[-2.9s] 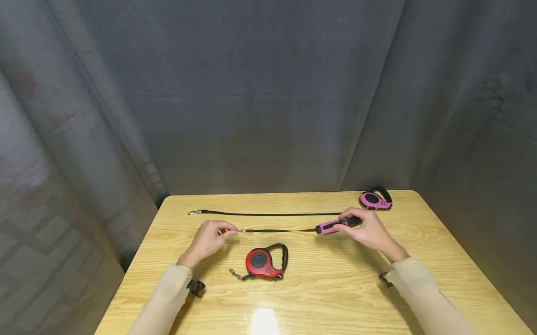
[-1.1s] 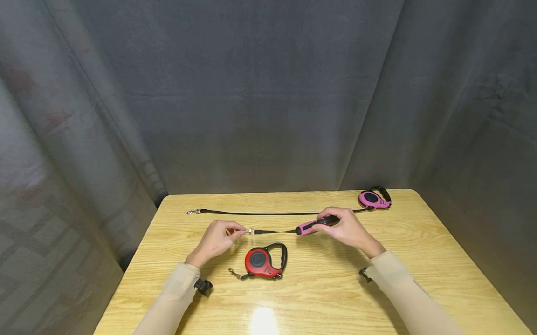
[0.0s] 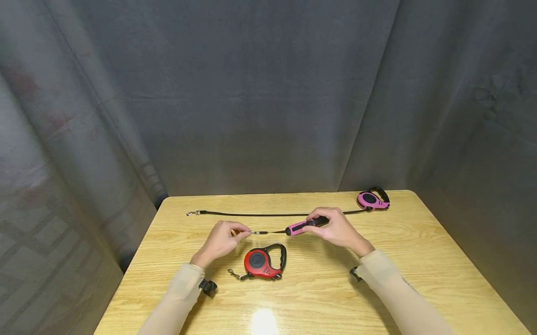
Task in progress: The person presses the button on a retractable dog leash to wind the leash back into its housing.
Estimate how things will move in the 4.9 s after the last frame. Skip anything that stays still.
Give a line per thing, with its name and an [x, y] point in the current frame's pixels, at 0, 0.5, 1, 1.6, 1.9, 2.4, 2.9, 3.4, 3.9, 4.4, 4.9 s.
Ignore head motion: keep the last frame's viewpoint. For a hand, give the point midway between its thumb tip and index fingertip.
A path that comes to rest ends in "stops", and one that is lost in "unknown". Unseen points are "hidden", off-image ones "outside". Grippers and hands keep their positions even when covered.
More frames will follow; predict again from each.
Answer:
pink retractable dog leash: [300, 227] [296, 229] [292, 230] [291, 230] [293, 230] [302, 233] [312, 247] [319, 251] [318, 256] stops
left hand: [252, 236] [254, 237] [258, 238] [267, 240] [281, 233] [294, 237] [309, 250] [316, 257] [313, 259] [313, 258] [294, 240]
right hand: [307, 229] [303, 230] [300, 231] [301, 230] [304, 230] [316, 234] [325, 239] [336, 253] [335, 261] [336, 260] [347, 243]

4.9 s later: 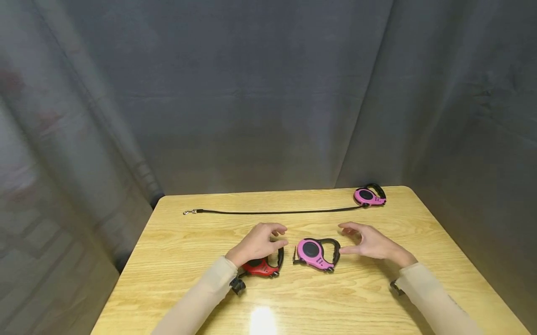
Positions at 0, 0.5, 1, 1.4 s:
left hand: [291, 238] [264, 232] [238, 230] [221, 225]
right hand: [344, 240] [360, 227] [370, 217] [379, 210]

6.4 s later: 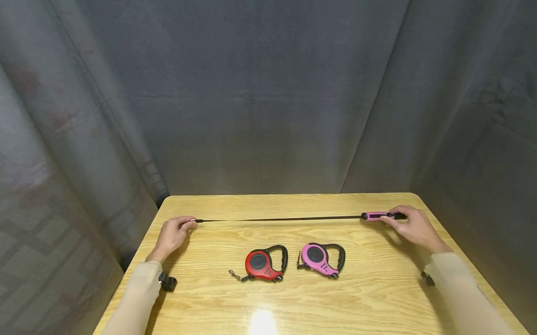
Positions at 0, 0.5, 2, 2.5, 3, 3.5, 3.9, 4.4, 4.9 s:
pink retractable dog leash: [378, 216] [374, 217] [364, 217] [358, 218] [352, 219] [346, 220] [342, 221] [336, 222] [332, 222]
left hand: [194, 223] [196, 225] [200, 227] [203, 228] [206, 229] [208, 229] [208, 229] [211, 230] [214, 230]
right hand: [391, 218] [387, 220] [377, 221] [370, 223] [365, 224] [359, 224] [354, 225] [349, 225] [344, 226]

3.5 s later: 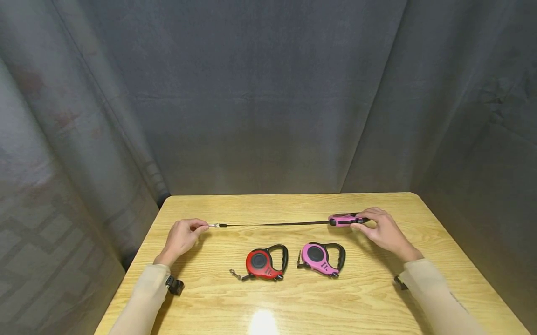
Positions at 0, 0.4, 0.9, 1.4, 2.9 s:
pink retractable dog leash: [346, 220] [342, 220] [336, 222] [332, 221] [315, 221]
left hand: [208, 229] [209, 229] [211, 230] [214, 229] [226, 231]
right hand: [359, 224] [354, 224] [349, 225] [344, 225] [325, 225]

